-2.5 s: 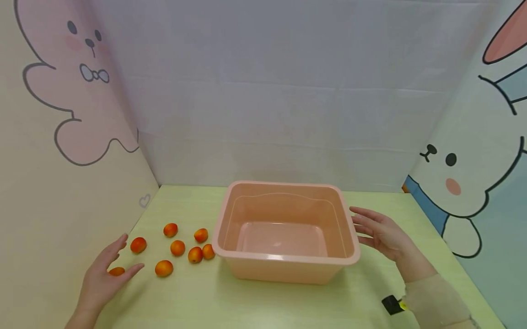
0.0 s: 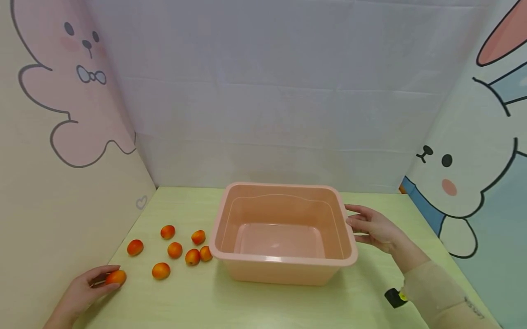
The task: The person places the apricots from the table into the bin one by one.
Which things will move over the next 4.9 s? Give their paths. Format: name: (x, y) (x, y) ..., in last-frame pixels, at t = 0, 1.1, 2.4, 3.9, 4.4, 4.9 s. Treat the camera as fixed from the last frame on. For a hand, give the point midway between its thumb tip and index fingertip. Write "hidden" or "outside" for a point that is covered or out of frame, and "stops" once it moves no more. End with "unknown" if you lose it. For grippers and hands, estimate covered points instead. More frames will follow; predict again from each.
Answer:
orange-red apricot: (116, 278) (146, 252) (216, 205) (297, 190) (311, 195) (312, 199)
left hand: (118, 276) (146, 252) (217, 207) (300, 192) (313, 196) (314, 200)

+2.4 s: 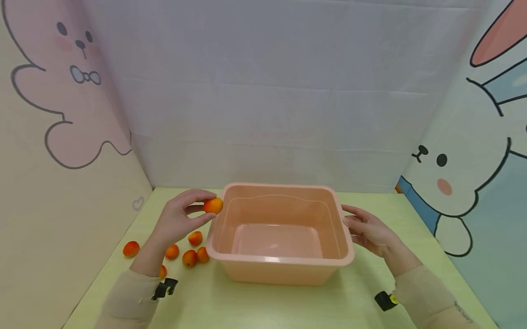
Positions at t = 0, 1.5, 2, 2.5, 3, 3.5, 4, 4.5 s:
orange-red apricot: (213, 206) (295, 190) (308, 195) (309, 200) (310, 207) (302, 236) stops
left hand: (214, 208) (297, 193) (310, 197) (311, 200) (311, 208) (311, 203) (309, 172) (276, 158)

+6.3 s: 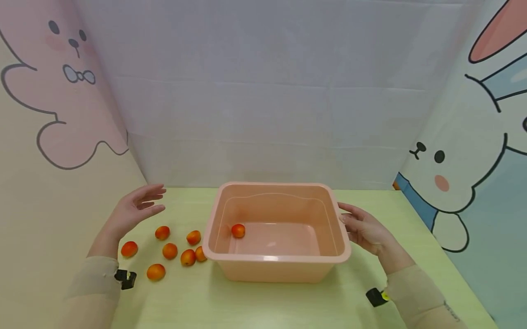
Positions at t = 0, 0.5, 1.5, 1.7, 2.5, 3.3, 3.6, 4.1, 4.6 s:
orange-red apricot: (129, 249) (129, 249) (129, 249) (129, 249) (128, 250) (135, 232) (144, 224) (167, 209) (186, 190)
left hand: (162, 196) (145, 211) (132, 238) (131, 240) (128, 248) (136, 230) (145, 222) (166, 207) (186, 188)

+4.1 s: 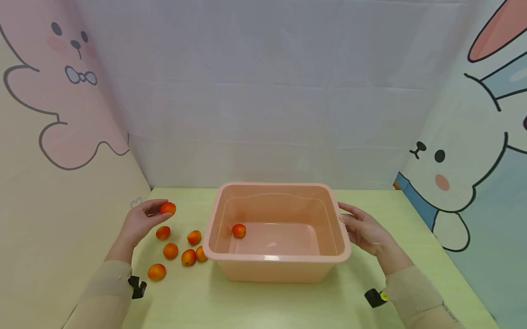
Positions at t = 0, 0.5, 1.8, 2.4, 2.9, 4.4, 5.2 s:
orange-red apricot: (168, 209) (187, 190) (270, 163) (302, 187) (307, 204) (304, 242) (304, 242)
left hand: (167, 207) (187, 188) (271, 164) (304, 187) (309, 205) (309, 210) (307, 192)

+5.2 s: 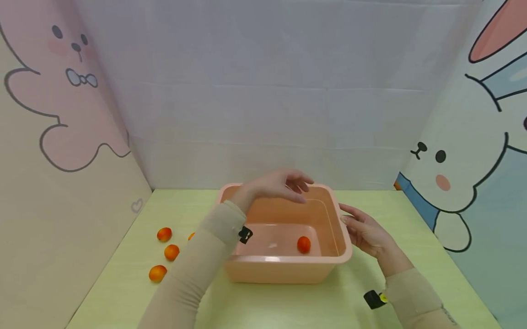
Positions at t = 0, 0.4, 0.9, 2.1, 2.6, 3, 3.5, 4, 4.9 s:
left hand: (307, 193) (293, 182) (262, 170) (191, 181) (169, 205) (163, 221) (156, 241) (152, 255) (156, 268)

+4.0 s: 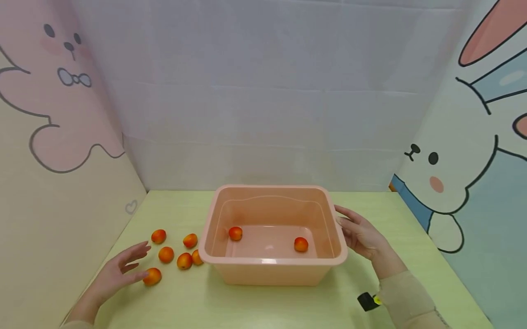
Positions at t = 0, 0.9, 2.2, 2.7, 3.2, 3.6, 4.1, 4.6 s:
yellow-orange apricot: (152, 276) (152, 276) (146, 275) (151, 266) (157, 242) (166, 224) (173, 199) (192, 177)
left hand: (147, 257) (150, 269) (150, 273) (153, 264) (158, 241) (168, 223) (175, 198) (193, 176)

